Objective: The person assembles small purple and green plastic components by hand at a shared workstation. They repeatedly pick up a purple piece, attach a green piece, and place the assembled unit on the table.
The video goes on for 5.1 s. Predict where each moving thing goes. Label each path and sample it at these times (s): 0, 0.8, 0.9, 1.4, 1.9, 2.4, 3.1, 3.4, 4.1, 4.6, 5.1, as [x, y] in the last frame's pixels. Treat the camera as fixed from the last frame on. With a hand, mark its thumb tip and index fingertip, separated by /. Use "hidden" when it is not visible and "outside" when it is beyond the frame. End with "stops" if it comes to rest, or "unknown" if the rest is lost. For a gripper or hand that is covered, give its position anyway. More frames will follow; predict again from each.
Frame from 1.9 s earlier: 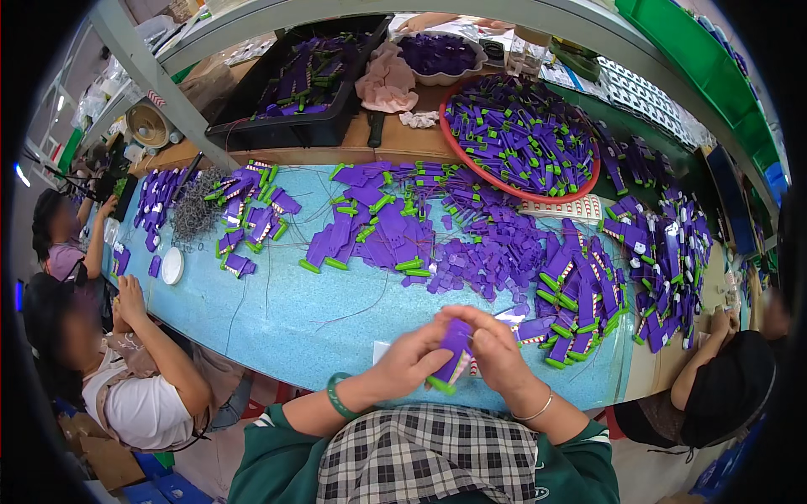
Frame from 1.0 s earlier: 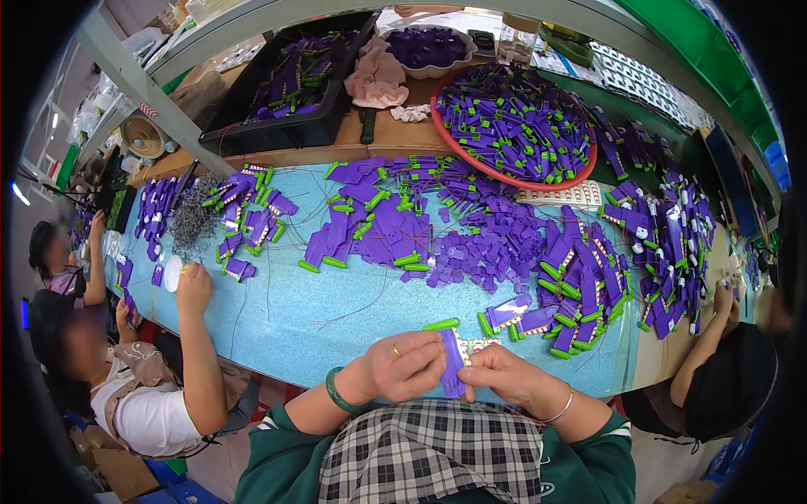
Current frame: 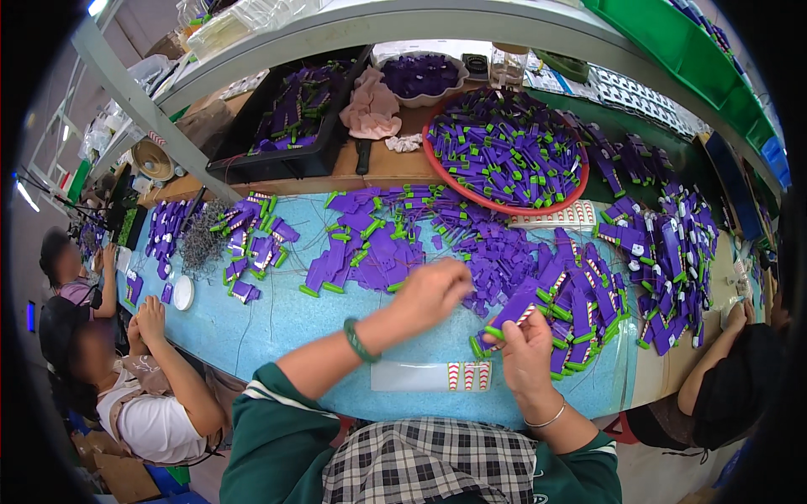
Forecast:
purple toy wing with green tip: [512, 315] [454, 349] [457, 340] [460, 350] [435, 357] [408, 359] [439, 350] [442, 363] [555, 328] hidden hidden
purple toy wing with green tip: [319, 273] [319, 273] [319, 273] [319, 273] [319, 273] [319, 273] [319, 273] [319, 273] hidden hidden [401, 355]
small purple insert with green tip: hidden [427, 344] [443, 355] [434, 342] [464, 363] hidden hidden hidden hidden hidden hidden
left hand: [467, 286]/[465, 277] [439, 354]/[444, 336] [441, 363]/[447, 341] [429, 350]/[428, 337] [443, 366]/[446, 358] [412, 374]/[414, 366] [442, 352]/[445, 348] [451, 370]/[448, 362] [348, 282]/[335, 264] [313, 286]/[309, 266] [406, 361]/[408, 345]
right hand: [504, 322]/[505, 308] [467, 358]/[457, 336] [462, 358]/[455, 341] [472, 360]/[465, 340] [455, 379]/[451, 350] [471, 345]/[472, 341] [465, 346]/[467, 343] [454, 355]/[464, 354] [563, 297]/[568, 290] [461, 372]/[461, 368] [451, 372]/[447, 369]

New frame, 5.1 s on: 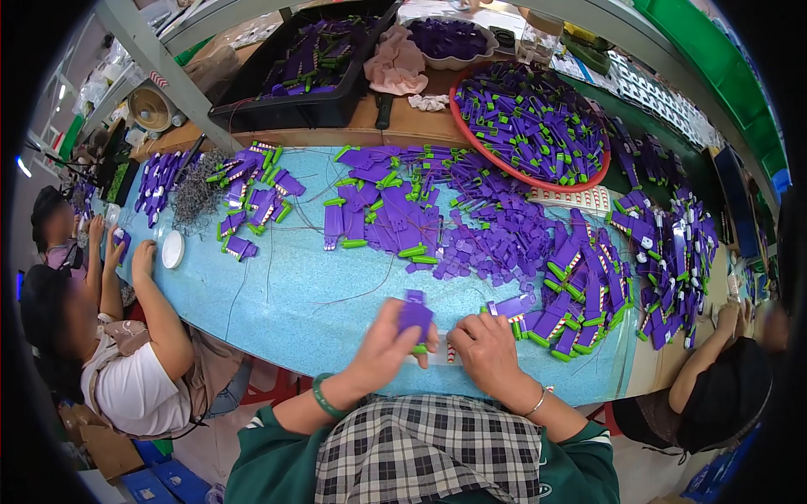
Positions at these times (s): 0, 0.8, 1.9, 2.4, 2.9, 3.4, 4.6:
purple toy wing with green tip: [415, 323] [430, 307] [441, 322] [458, 345] [450, 337] [454, 359] [484, 306]
red and white striped sticker: hidden [458, 320] [460, 329] [444, 353] [463, 340] [467, 360] [494, 304]
left hand: [419, 330]/[421, 312] [433, 319]/[442, 295] [454, 339]/[462, 323] [463, 333]/[461, 364] [441, 341]/[441, 345] [439, 356]/[441, 358] [445, 306]/[456, 296]
right hand: [460, 344]/[455, 341] [452, 327]/[460, 325] [457, 330]/[469, 330] [443, 347]/[442, 334] [463, 323]/[460, 326] [448, 343]/[449, 368] [485, 321]/[479, 303]

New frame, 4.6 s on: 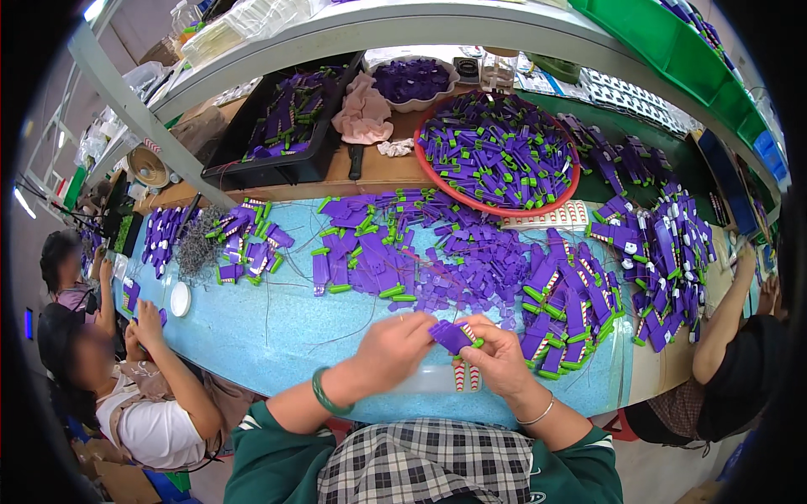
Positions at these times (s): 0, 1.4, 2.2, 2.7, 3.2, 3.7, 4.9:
purple toy wing with green tip: [455, 336] [419, 370] [387, 333] [425, 346] [437, 365] [537, 323] hidden
purple toy wing with green tip: [320, 271] [320, 271] [320, 271] [320, 271] [320, 271] [318, 268] [419, 356]
red and white striped sticker: [468, 333] [430, 371] [400, 340] hidden hidden hidden hidden
small purple insert with green tip: [426, 328] [443, 375] hidden hidden hidden hidden hidden
small purple clip: hidden hidden [461, 316] [442, 349] [441, 360] hidden hidden
left hand: [425, 339]/[433, 329] [434, 378]/[429, 373] [395, 324]/[397, 318] [435, 351]/[436, 344] [448, 369]/[446, 367] [348, 282]/[337, 274] [428, 368]/[430, 358]
right hand: [463, 349]/[455, 333] [450, 378]/[447, 362] [473, 326]/[470, 317] [450, 350]/[449, 341] [444, 357]/[452, 354] [542, 301]/[544, 291] [453, 372]/[455, 365]

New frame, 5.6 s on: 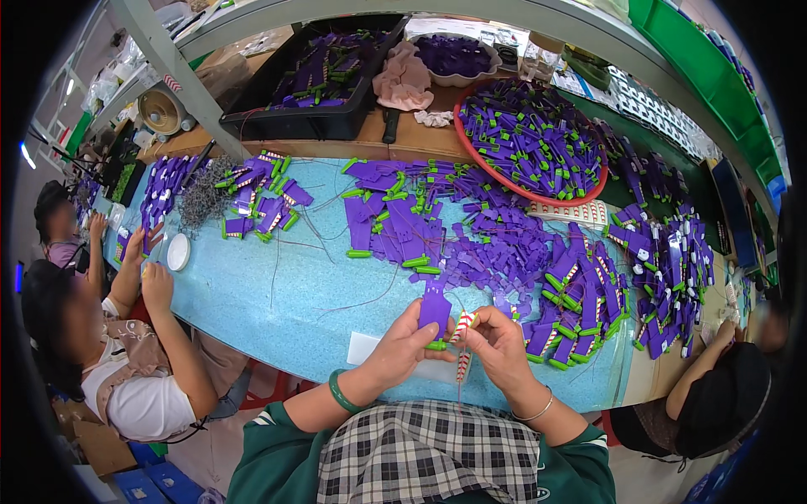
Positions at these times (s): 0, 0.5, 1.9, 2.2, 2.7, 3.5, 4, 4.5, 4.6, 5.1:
purple toy wing with green tip: [434, 314] [440, 319] [445, 330] [459, 348] [444, 343] [455, 353] [519, 304] [501, 311] [502, 311] [477, 316]
red and white striped sticker: [463, 326] [459, 327] [465, 333] [447, 355] [456, 338] [467, 348] [535, 300] [513, 310] [517, 310] [490, 313]
small purple insert with green tip: hidden hidden hidden hidden hidden hidden hidden [455, 213] [443, 264] [449, 315]
left hand: [439, 324]/[446, 304] [444, 333]/[455, 311] [454, 341]/[463, 333] [465, 343]/[460, 365] [438, 345]/[440, 343] [439, 356]/[446, 354] [477, 236]/[473, 230] [442, 227]/[441, 218] [446, 269]/[443, 253] [445, 322]/[447, 309]
right hand: [459, 335]/[463, 331] [455, 334]/[463, 332] [455, 341]/[469, 325] [444, 354]/[443, 337] [465, 329]/[453, 324] [462, 370]/[465, 389] [516, 309]/[516, 298] [499, 325]/[497, 303] [499, 324]/[499, 298] [478, 331]/[474, 309]

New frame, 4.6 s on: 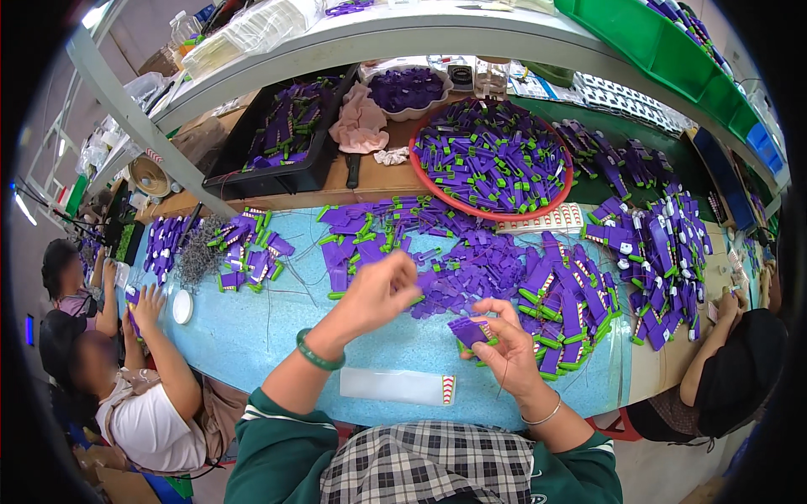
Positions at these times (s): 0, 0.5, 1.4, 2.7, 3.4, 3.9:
purple toy wing with green tip: [470, 333] [455, 339] [419, 371] [416, 348] [441, 367] [529, 319]
red and white striped sticker: [485, 330] [465, 335] [430, 373] hidden hidden hidden
small purple insert with green tip: [415, 295] [424, 342] [441, 385] hidden hidden hidden
left hand: [418, 299]/[413, 285] [421, 349]/[421, 337] [432, 383]/[430, 374] [425, 349]/[426, 343] [450, 373]/[449, 373] [367, 253]/[376, 241]
right hand: [473, 345]/[467, 321] [456, 354]/[450, 333] [449, 386]/[439, 360] [443, 350]/[442, 342] [443, 358]/[449, 356] [471, 375]/[470, 361]

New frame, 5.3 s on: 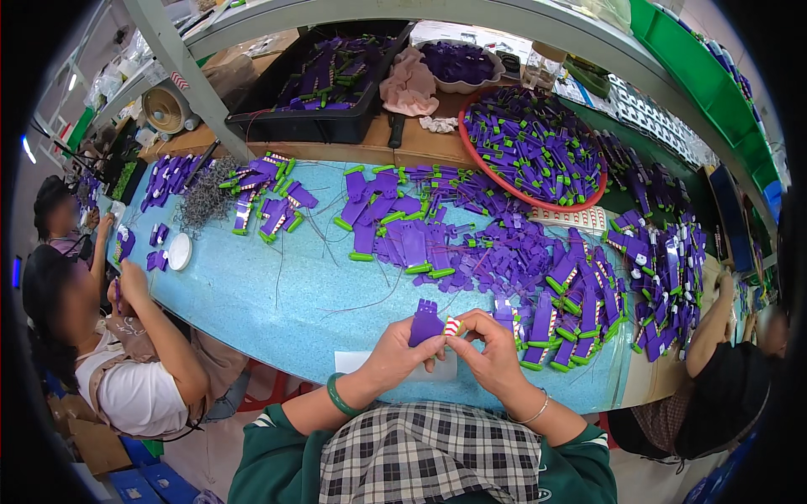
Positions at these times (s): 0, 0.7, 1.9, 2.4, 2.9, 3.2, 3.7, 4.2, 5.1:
purple toy wing with green tip: [426, 326] [434, 318] [445, 367] [452, 347] [457, 362] [475, 339] [490, 310] [489, 315] [447, 359]
red and white striped sticker: [453, 328] [455, 329] [443, 366] [459, 354] [460, 352] [475, 336] [496, 311] [493, 317] hidden
small purple insert with green tip: hidden hidden hidden hidden hidden hidden [458, 210] [457, 303] hidden
left hand: [440, 340]/[446, 334] [437, 336]/[450, 310] [460, 347]/[460, 375] [437, 355]/[439, 362] [437, 371]/[441, 371] [460, 345]/[460, 338] [459, 232]/[460, 220] [451, 317]/[454, 295] [447, 372]/[446, 366]
right hand: [450, 340]/[456, 332] [450, 336]/[458, 334] [461, 341]/[440, 339] [454, 331]/[459, 339] [451, 362]/[453, 382] [483, 336]/[487, 329] [490, 328]/[489, 302] [486, 330]/[490, 305] [455, 370]/[458, 359]

